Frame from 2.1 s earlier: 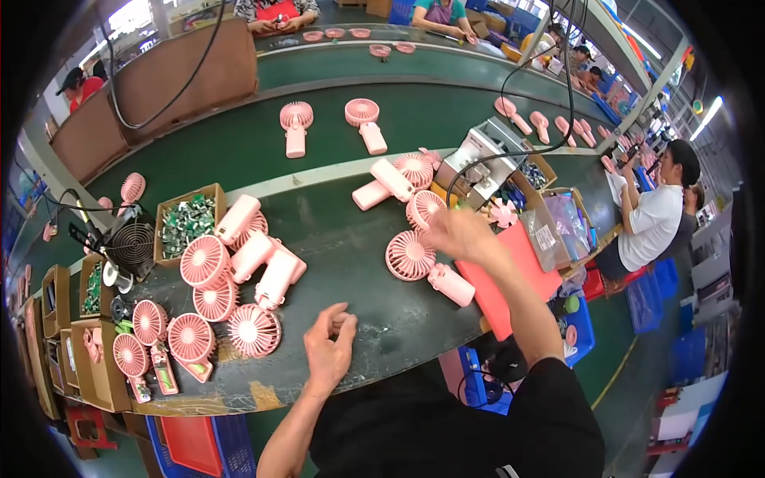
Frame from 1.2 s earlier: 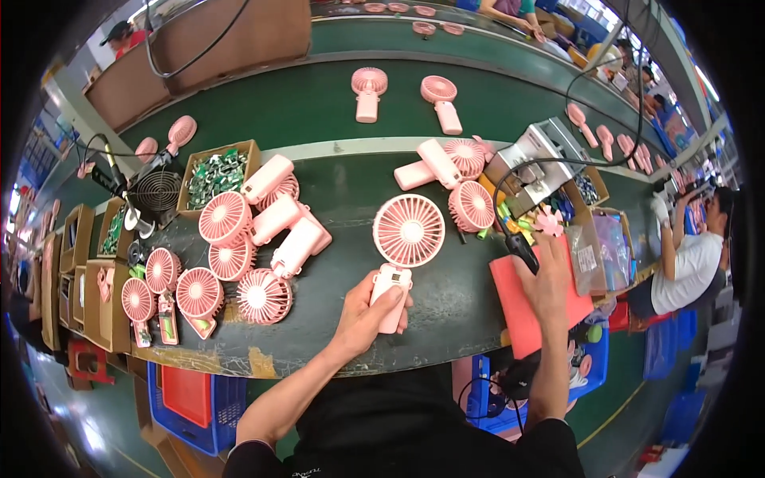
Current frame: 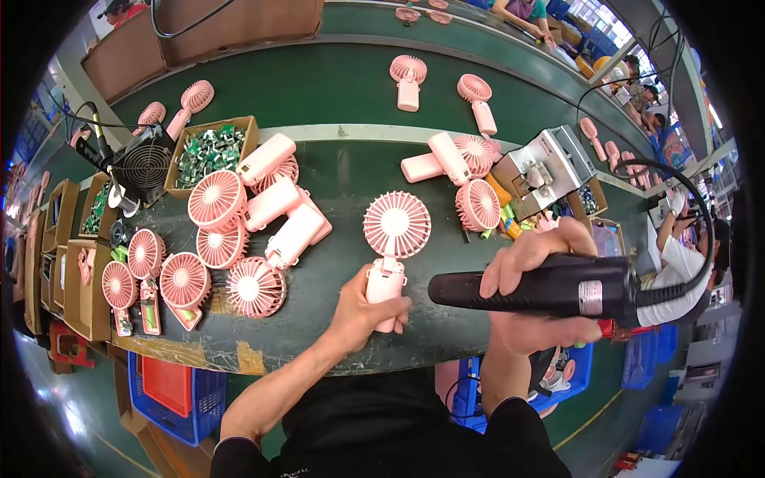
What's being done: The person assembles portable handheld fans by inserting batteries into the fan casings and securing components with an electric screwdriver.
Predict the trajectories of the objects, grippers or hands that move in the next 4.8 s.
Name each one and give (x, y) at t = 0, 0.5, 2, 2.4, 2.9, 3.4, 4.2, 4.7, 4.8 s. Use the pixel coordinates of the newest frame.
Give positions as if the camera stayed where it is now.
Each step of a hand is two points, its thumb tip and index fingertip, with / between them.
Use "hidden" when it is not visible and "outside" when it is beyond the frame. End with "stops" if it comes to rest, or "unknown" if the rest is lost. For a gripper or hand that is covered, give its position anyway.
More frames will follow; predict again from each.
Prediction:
pink handheld fan: (393, 247) (392, 250) (391, 252) (386, 261) (328, 202) (390, 270) (400, 296) (413, 292) (412, 294)
black electric screwdriver: (535, 289) (504, 270) (472, 281) (531, 218) (536, 266) stops
pink fan handle cover: hidden hidden hidden hidden hidden (361, 293) (372, 300) (385, 298) (382, 298)
left hand: (408, 307)/(401, 276) (408, 306)/(401, 276) (405, 312)/(397, 279) (401, 305)/(394, 283) (351, 245)/(335, 220) (364, 304)/(358, 264) (365, 322)/(366, 295) (378, 316)/(368, 295) (377, 313)/(366, 289)
right hand: (596, 362)/(566, 210) (544, 326)/(516, 205) (415, 308)/(432, 263) (514, 192)/(509, 188) (415, 322)/(424, 298) (429, 230)/(426, 193) (417, 318)/(414, 272) (426, 315)/(418, 265) (425, 316)/(418, 265)

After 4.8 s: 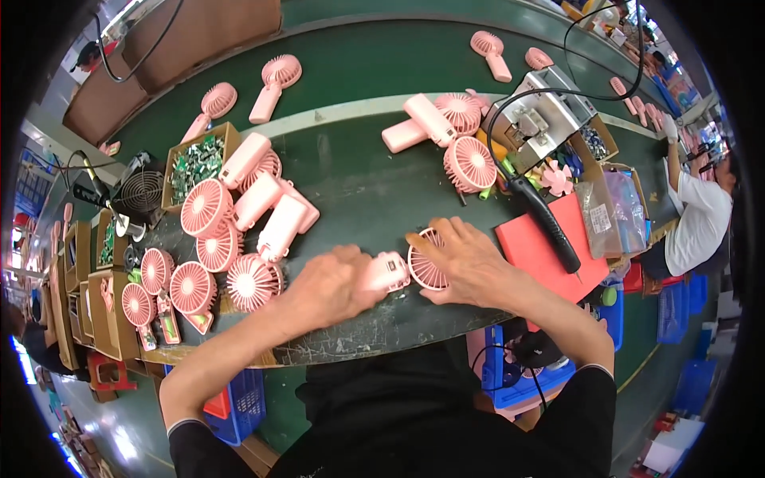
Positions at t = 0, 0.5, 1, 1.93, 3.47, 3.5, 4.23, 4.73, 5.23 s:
pink handheld fan: (412, 268) (404, 262) (407, 266) (348, 332) (370, 250) (374, 245) (344, 252) (344, 272) (350, 275)
pink fan handle cover: (382, 275) (349, 231) (351, 229) (346, 228) hidden hidden (391, 252) (391, 252) (421, 238)
left hand: (377, 292)/(364, 268) (344, 238)/(347, 247) (396, 302)/(385, 266) (353, 352)/(360, 352) (378, 279)/(386, 278) (382, 274)/(388, 269) (351, 276)/(363, 269) (354, 294)/(367, 288) (360, 296)/(376, 287)
right hand: (430, 289)/(415, 236) (431, 274)/(402, 230) (430, 276)/(398, 237) (361, 213)/(358, 207) (392, 230)/(387, 211) (392, 233)/(387, 215) (585, 311)/(587, 314) (581, 342)/(583, 343) (411, 262)/(420, 244)

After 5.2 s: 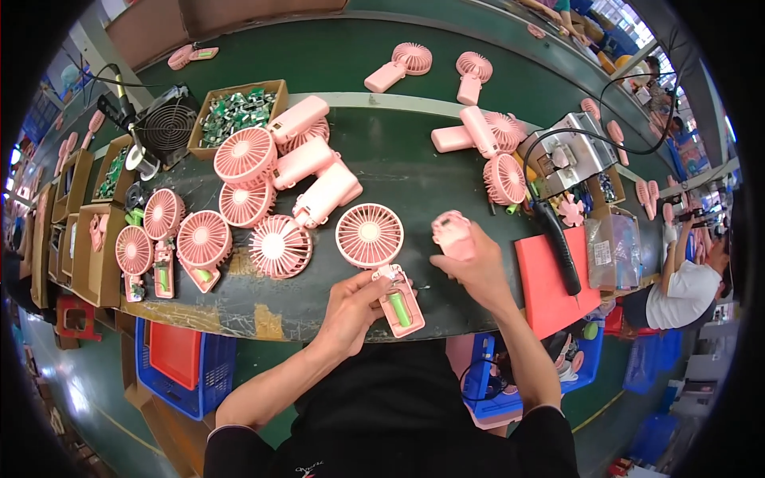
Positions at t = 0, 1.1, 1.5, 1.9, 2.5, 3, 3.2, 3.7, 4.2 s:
pink handheld fan: (380, 259) (427, 241) (441, 236) (456, 260) (471, 235) (478, 220) (479, 222) (471, 227) (449, 213)
pink fan handle cover: (454, 237) (451, 277) (450, 287) (448, 316) (462, 286) (465, 267) (465, 268) (458, 273) (447, 257)
pink round fan head: (134, 251) (134, 251) (134, 251) (134, 251) (135, 252) (73, 234) (66, 239) hidden hidden
pink handle casing with green battery: (134, 288) (134, 288) (134, 288) (134, 288) (137, 287) (141, 286) (140, 270) (126, 269) (126, 269)
left hand: (389, 281)/(401, 276) (438, 263)/(443, 266) (450, 259)/(452, 255) (458, 294)/(455, 281) (152, 246)/(124, 221) (91, 231)/(59, 217) (77, 226)/(55, 230) (102, 242)/(94, 252) (431, 280)/(422, 238)
right hand: (439, 258)/(448, 243) (438, 280)/(446, 256) (466, 311)/(453, 275) (437, 333)/(427, 321) (441, 300)/(442, 275) (443, 282)/(446, 270) (442, 285)/(449, 263) (441, 286)/(448, 277) (420, 278)/(420, 258)

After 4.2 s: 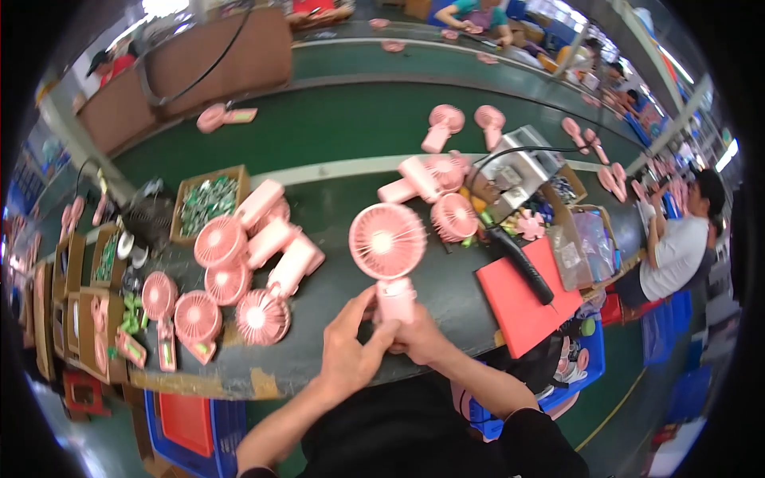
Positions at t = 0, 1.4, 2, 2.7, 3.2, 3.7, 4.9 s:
black electric screwdriver: (522, 264) (498, 245) (471, 250) (482, 239) (541, 141) (521, 158) (444, 217)
left hand: (387, 325)/(371, 291) (407, 309)/(402, 286) (409, 309)/(402, 289) (401, 310)/(397, 286) (398, 308)/(393, 282) (407, 301)/(401, 277) (406, 301)/(403, 283)
right hand: (378, 325)/(377, 307) (552, 281)/(505, 188) (488, 262)/(477, 213) (440, 250)/(449, 219) (544, 110)/(543, 120) (541, 112)/(532, 119) (468, 212)/(453, 177)

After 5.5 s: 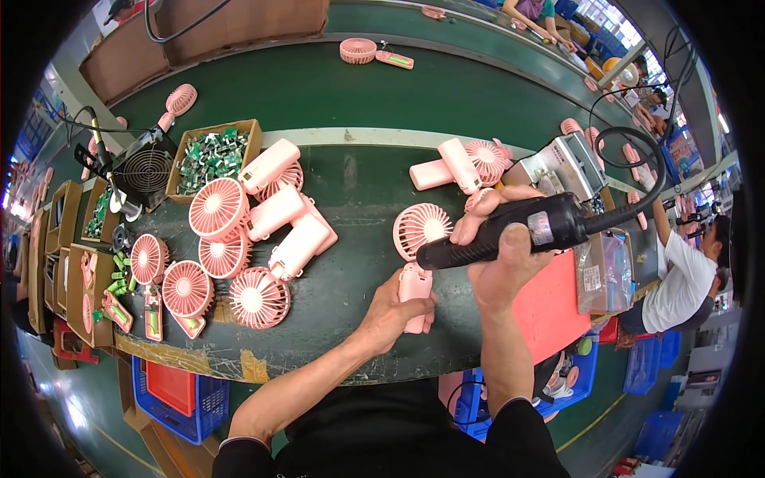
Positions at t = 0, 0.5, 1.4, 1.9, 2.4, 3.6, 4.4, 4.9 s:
pink handheld fan: (420, 256) (419, 258) (421, 280) (412, 242) (400, 236) (350, 226) (427, 109) (452, 81)
black electric screwdriver: (504, 234) (511, 249) (524, 252) (535, 270) (539, 281) stops
pink fan handle cover: hidden hidden hidden (405, 292) (382, 278) (347, 284) (439, 130) (453, 95)
pink fan with open battery casing: (374, 54) (374, 54) (374, 54) (374, 54) (374, 54) (346, 132) (350, 186) (350, 186)
pink handheld fan: (472, 186) (472, 186) (472, 186) (472, 186) (472, 186) (472, 186) (472, 186) (483, 198)
left hand: (431, 304)/(429, 278) (432, 304)/(430, 282) (413, 303)/(418, 288) (421, 289)/(409, 254) (393, 277)/(400, 275) (383, 285)/(374, 260) (337, 347)/(319, 278) unknown
right hand: (518, 227)/(512, 186) (533, 253)/(520, 199) (465, 251)/(487, 210) (524, 277)/(543, 259) (470, 108)/(479, 97) (361, 199)/(359, 186) (433, 122)/(432, 140) (450, 173)/(458, 141)

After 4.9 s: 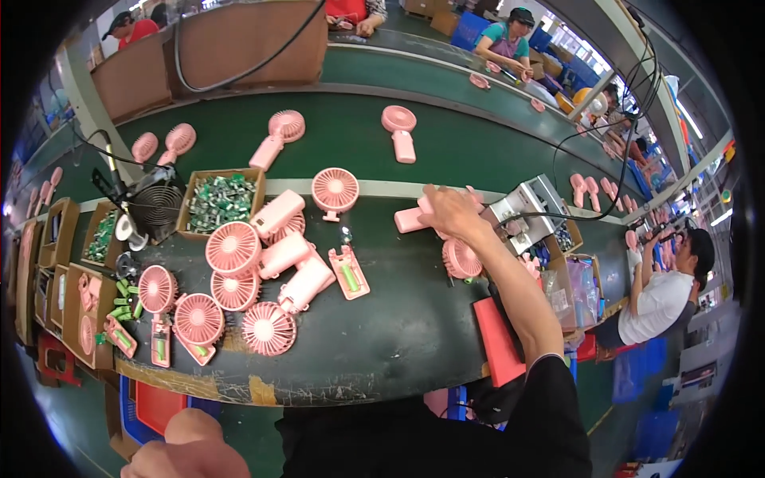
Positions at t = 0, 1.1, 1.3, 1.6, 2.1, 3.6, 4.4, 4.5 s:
black electric screwdriver: (510, 320) (511, 305) (519, 310) (519, 314) (522, 321) (478, 306) (474, 302) (471, 301)
pink handheld fan: (452, 237) (410, 278) (409, 283) (420, 284) (406, 288) (407, 293) stops
right hand: (422, 217)/(429, 188) (498, 317)/(512, 298) (506, 306)/(512, 293) (531, 288)/(508, 265) (560, 367)/(544, 265) (487, 321)/(491, 284) (483, 315)/(487, 271) (482, 313)/(485, 270)

